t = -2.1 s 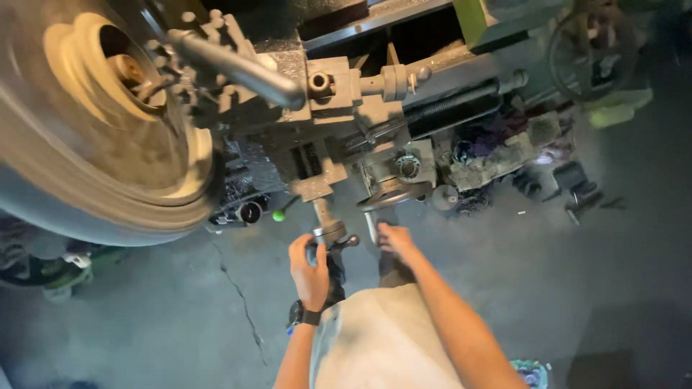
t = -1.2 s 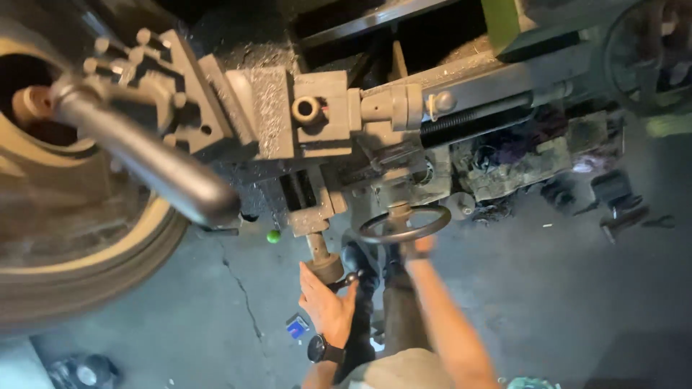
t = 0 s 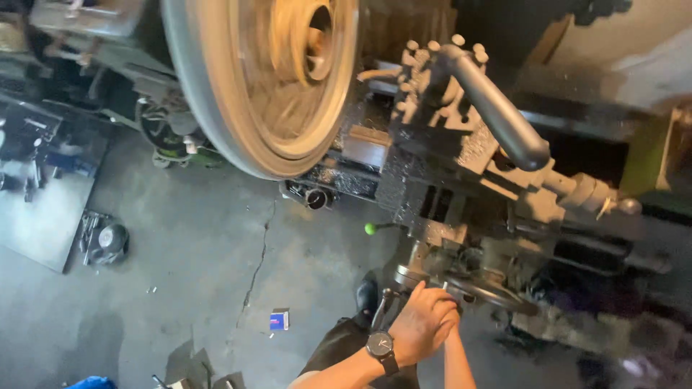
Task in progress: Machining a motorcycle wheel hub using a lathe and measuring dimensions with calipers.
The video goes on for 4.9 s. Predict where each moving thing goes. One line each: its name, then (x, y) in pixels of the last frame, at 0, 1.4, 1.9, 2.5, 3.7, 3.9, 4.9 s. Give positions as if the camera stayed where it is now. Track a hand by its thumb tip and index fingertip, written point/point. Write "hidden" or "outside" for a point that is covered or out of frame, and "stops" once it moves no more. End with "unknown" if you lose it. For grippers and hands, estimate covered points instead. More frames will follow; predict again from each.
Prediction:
left hand: (450, 328)/(455, 316) outside outside outside outside outside outside

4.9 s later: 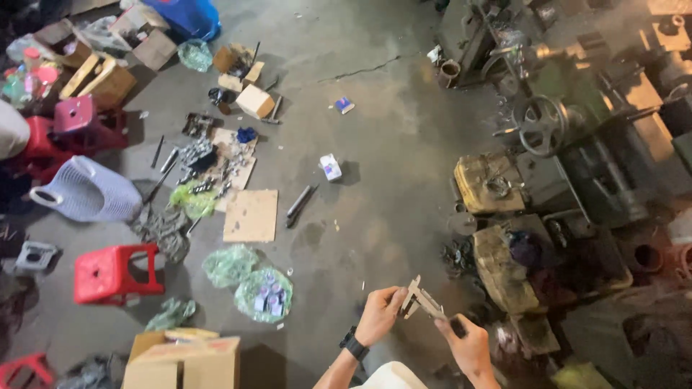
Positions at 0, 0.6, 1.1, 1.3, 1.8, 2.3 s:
steel vernier caliper: (430, 306) (465, 109) outside outside outside outside
left hand: (403, 291)/(405, 300) (436, 136)/(434, 146) outside/(525, 4) outside outside outside
right hand: (438, 322)/(450, 327) (444, 168)/(459, 181) (546, 3)/(576, 9) outside outside outside

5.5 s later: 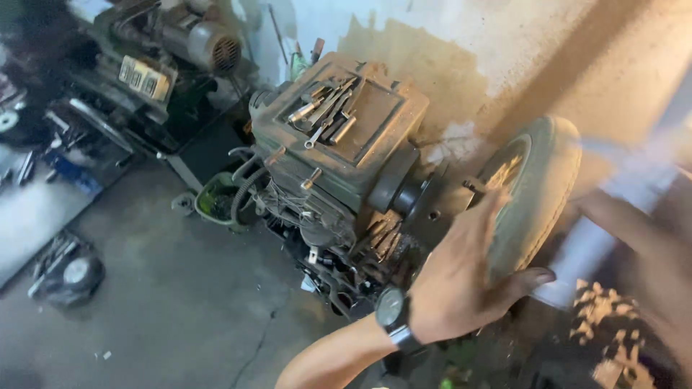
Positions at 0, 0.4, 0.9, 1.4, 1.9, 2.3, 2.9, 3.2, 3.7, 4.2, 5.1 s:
steel vernier caliper: (616, 205) (380, 126) (361, 129) (335, 153) hidden hidden hidden hidden hidden hidden hidden
spoked motorcycle wheel with tire: (519, 200) (486, 233) (489, 230) (479, 257) (443, 238) stops
lathe switch lever with white tip: (314, 255) (314, 255) (314, 255) (305, 256) (317, 241) hidden hidden hidden hidden hidden hidden
left hand: (525, 271)/(491, 190) (356, 172)/(349, 174) (339, 171)/(328, 154) (302, 259)/(303, 265) (323, 252)/(326, 268) outside outside outside outside outside outside
right hand: (572, 192)/(562, 177) (471, 187)/(497, 175) (525, 193)/(577, 185) (468, 253)/(521, 255) outside outside outside outside outside outside outside

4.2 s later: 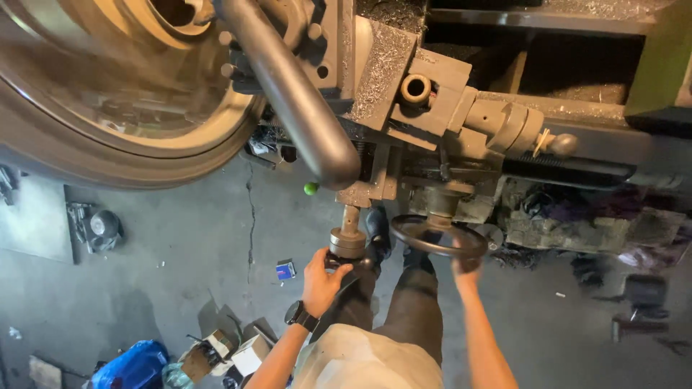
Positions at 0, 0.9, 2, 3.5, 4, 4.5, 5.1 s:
lathe carriage handwheel: (439, 236) (418, 245) (430, 267) (430, 269) (434, 270) (435, 273) (440, 275)
left hand: (350, 267)/(333, 251) (339, 266)/(316, 248) (430, 251)/(420, 257) (418, 233)/(416, 237) (400, 229)/(405, 229) (427, 233)/(427, 231) (405, 230)/(410, 232)
right hand: (453, 250)/(451, 251) (403, 256)/(392, 264) (442, 256)/(454, 247) (424, 256)/(447, 247) (440, 257)/(449, 250) (427, 254)/(445, 244) (448, 260)/(454, 246)

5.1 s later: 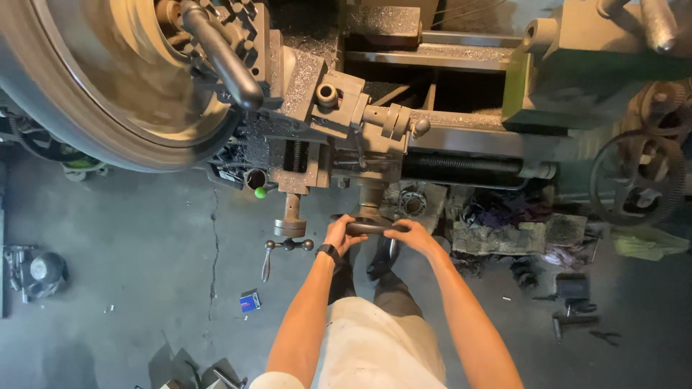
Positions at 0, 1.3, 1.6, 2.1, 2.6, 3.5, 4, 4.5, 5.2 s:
left hand: (351, 216)/(356, 220) (351, 215)/(356, 218) (350, 214)/(357, 217) (361, 216)/(363, 222) (347, 215)/(353, 219) (350, 217)/(334, 221) (350, 214)/(330, 221) (360, 216)/(330, 219) (349, 213)/(343, 222)
right hand: (386, 234)/(392, 226) (382, 234)/(388, 229) (372, 231)/(385, 228) (361, 232)/(374, 223) (381, 234)/(391, 231) (384, 234)/(395, 218) (376, 232)/(393, 228) (363, 233)/(386, 227) (373, 231)/(388, 230)

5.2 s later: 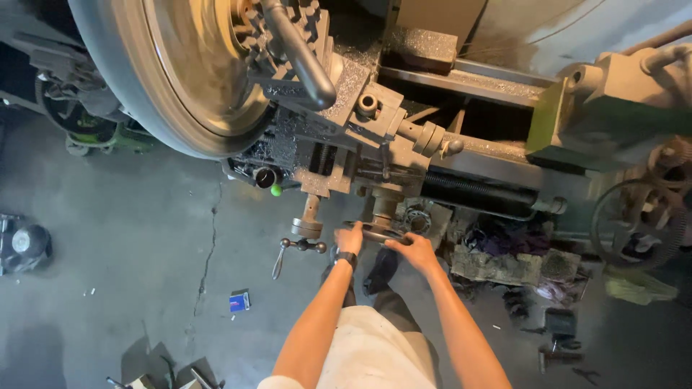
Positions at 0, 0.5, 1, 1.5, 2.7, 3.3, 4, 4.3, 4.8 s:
left hand: (362, 223)/(353, 231) (374, 227)/(374, 232) (362, 225)/(366, 226) (357, 238)/(361, 242) (313, 250)/(284, 230) (317, 249)/(286, 238) (354, 245)/(349, 224) (367, 244)/(358, 231) (384, 249)/(376, 238)
right hand: (388, 243)/(400, 244) (375, 242)/(392, 238) (395, 246)/(403, 240) (385, 243)/(401, 242) (356, 233)/(382, 239) (396, 223)/(406, 233) (398, 235)/(396, 233) (401, 235)/(400, 236) (390, 234)/(396, 232)

